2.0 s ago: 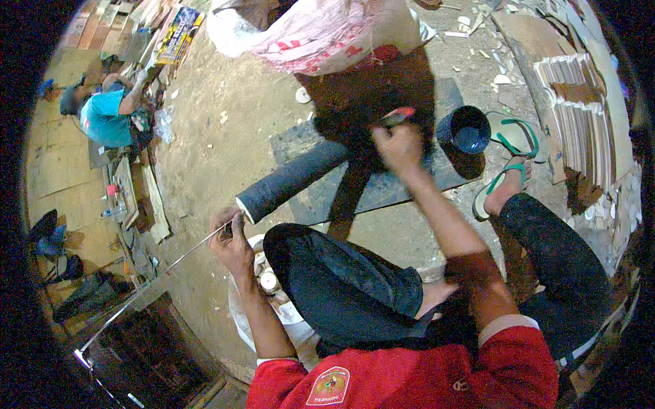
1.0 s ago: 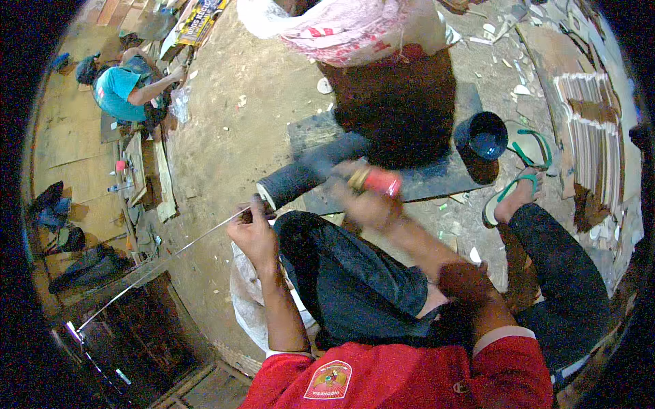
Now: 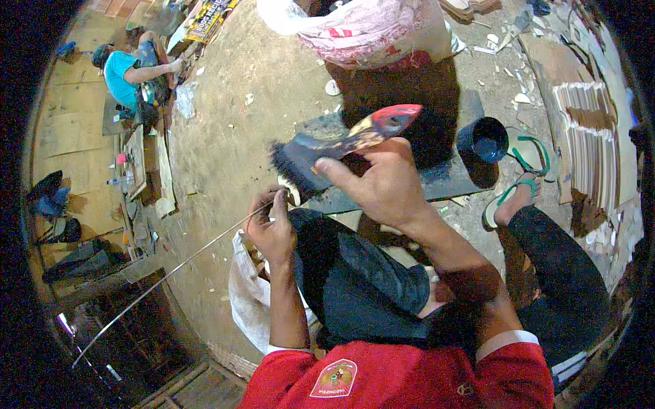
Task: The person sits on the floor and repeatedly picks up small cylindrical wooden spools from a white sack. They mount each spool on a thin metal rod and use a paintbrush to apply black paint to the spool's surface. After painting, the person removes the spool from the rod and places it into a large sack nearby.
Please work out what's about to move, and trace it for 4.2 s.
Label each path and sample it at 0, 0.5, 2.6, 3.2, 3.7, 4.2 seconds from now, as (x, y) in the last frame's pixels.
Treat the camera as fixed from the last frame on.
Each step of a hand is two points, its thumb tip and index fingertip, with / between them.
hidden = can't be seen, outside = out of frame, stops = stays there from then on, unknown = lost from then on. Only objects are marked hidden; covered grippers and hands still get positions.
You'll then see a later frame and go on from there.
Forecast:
paintbrush with red-tipped handle: (343, 144) (355, 136) (352, 177) (373, 171) (342, 165) (312, 191)
long thin metal rod: (213, 241) (216, 241) (211, 232) (198, 237) (195, 235) (196, 223)
stack of black-painted wooden spools: (319, 179) (327, 168) (333, 153) (319, 168) (312, 169) (317, 161)
left hand: (279, 193)/(281, 193) (284, 190)/(284, 190) (278, 180)/(281, 188) (254, 192)/(260, 199) (253, 190)/(258, 201) (256, 183)/(261, 195)
right hand: (324, 165)/(332, 153) (342, 159)/(356, 148) (345, 181)/(347, 166) (346, 180)/(351, 181) (339, 175)/(345, 169) (307, 200)/(312, 189)

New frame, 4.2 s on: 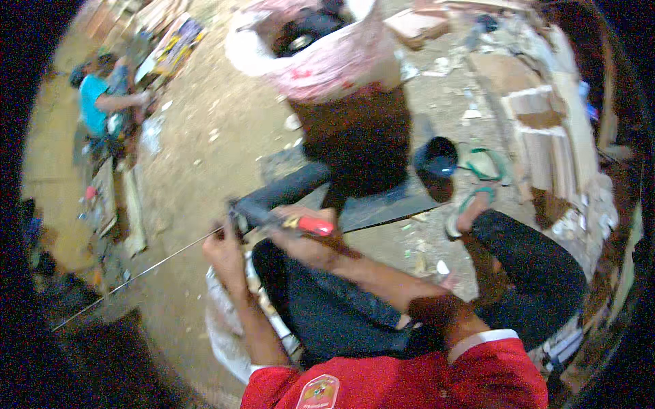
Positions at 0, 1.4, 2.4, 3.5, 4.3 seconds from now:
paintbrush with red-tipped handle: (281, 219) (455, 164) stops
stack of black-painted wooden spools: (283, 192) outside outside outside (284, 9)
right hand: (278, 228)/(281, 217) (408, 164)/(394, 146) (478, 134)/(452, 121) unknown

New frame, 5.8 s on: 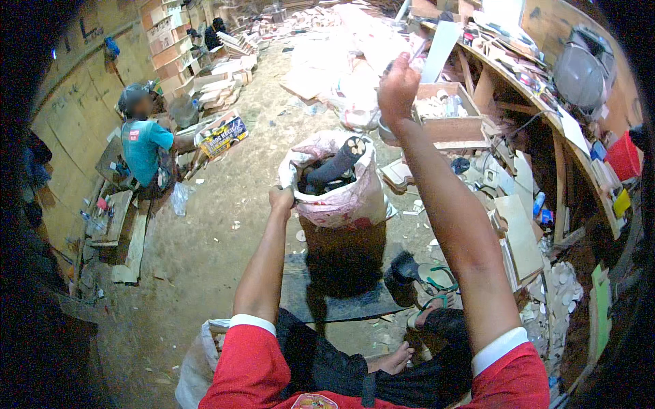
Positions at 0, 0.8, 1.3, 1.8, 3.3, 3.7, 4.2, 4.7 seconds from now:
long thin metal rod: (418, 53) (404, 3) hidden hidden hidden hidden (332, 272) hidden
stack of black-painted wooden spools: (336, 166) (337, 180) (342, 170) hidden hidden hidden hidden hidden
white sack with red print: (335, 184) (336, 184) (334, 183) (331, 183) (324, 196) stops
left hand: (290, 187)/(290, 189) (297, 185)/(299, 188) (324, 197)/(325, 205) (321, 200)/(327, 207) (483, 260)/(481, 241) (291, 317)/(289, 310) (245, 357)/(230, 350) (251, 356)/(238, 349)
right hand: (401, 50)/(385, 71) outside/(372, 26) outside unknown

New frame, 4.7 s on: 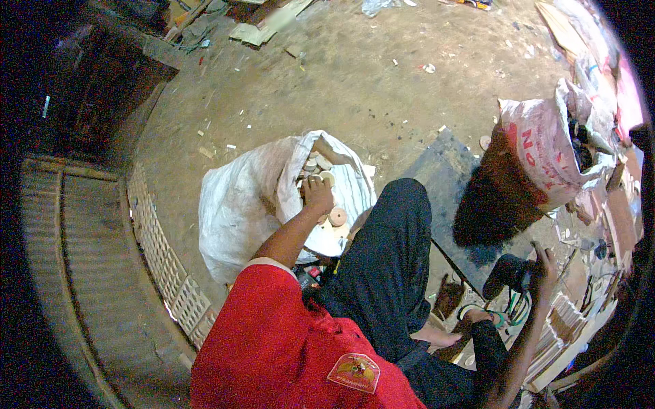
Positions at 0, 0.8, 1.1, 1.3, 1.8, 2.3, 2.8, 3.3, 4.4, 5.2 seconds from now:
long thin metal rod: hidden hidden hidden hidden hidden hidden (529, 238) (544, 238) hidden hidden
unpainted wooden spool: hidden hidden hidden hidden hidden hidden (465, 225) (495, 280) stops
left hand: (327, 196)/(320, 179) (341, 208)/(331, 192) (332, 194)/(323, 187) (327, 199)/(324, 189) (332, 212)/(318, 197) (327, 200)/(321, 191) (331, 206)/(321, 189) (326, 206)/(321, 192) (341, 204)/(338, 185) (358, 191)/(360, 173)
right hand: (539, 263)/(537, 240) (538, 261)/(537, 243) (539, 262)/(540, 243) (540, 263)/(541, 243) (537, 267)/(538, 244) (538, 267)/(540, 243) (538, 266)/(539, 246) (546, 271)/(553, 252) (573, 271)/(576, 259) (576, 282)/(582, 265)

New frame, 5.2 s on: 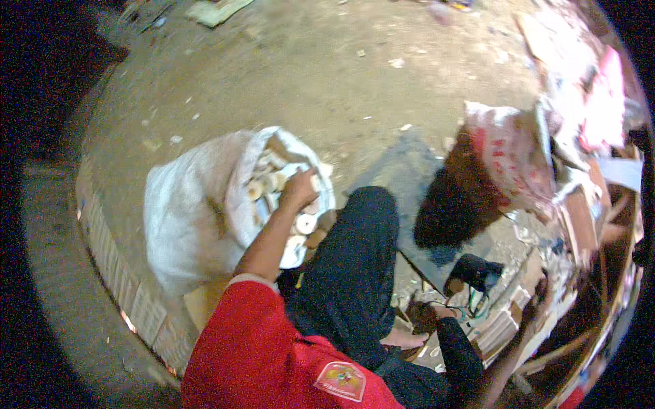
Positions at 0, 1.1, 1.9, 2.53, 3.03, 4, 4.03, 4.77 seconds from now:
long thin metal rod: hidden (517, 266) (487, 232) (539, 295) (545, 294) hidden hidden hidden
short stack of unpainted wooden spools: hidden hidden (469, 206) (495, 233) (509, 239) (612, 306) (610, 310) (571, 327)
left hand: (313, 191)/(315, 171) (310, 192)/(304, 170) (474, 221)/(478, 185) (505, 226)/(495, 196) (522, 224)/(521, 205) unknown
right hand: (540, 285)/(546, 270) (510, 271)/(513, 254) (501, 257)/(502, 236) (496, 255)/(498, 243) (505, 255)/(509, 251) (610, 311)/(618, 304) (614, 316)/(620, 311) unknown

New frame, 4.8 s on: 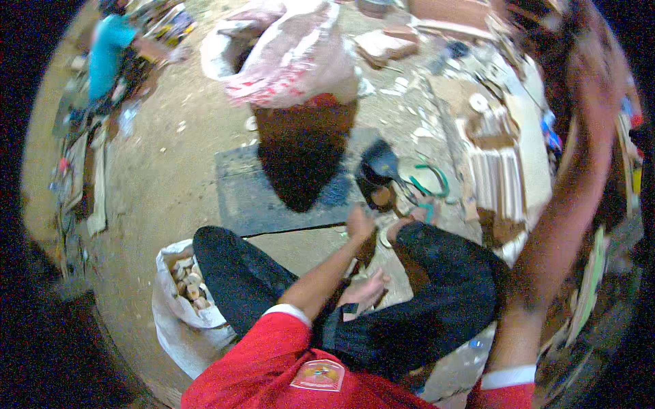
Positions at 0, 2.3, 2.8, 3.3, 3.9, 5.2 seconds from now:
short stack of unpainted wooden spools: (478, 103) hidden hidden hidden (326, 116) hidden
unpainted wooden spool: (381, 196) hidden hidden (358, 227) (147, 210) (200, 180)
left hand: (375, 212)/(362, 206) (403, 214)/(399, 216) (411, 211)/(407, 209) (371, 234)/(361, 221) (151, 209)/(166, 192) (186, 175)/(189, 169)

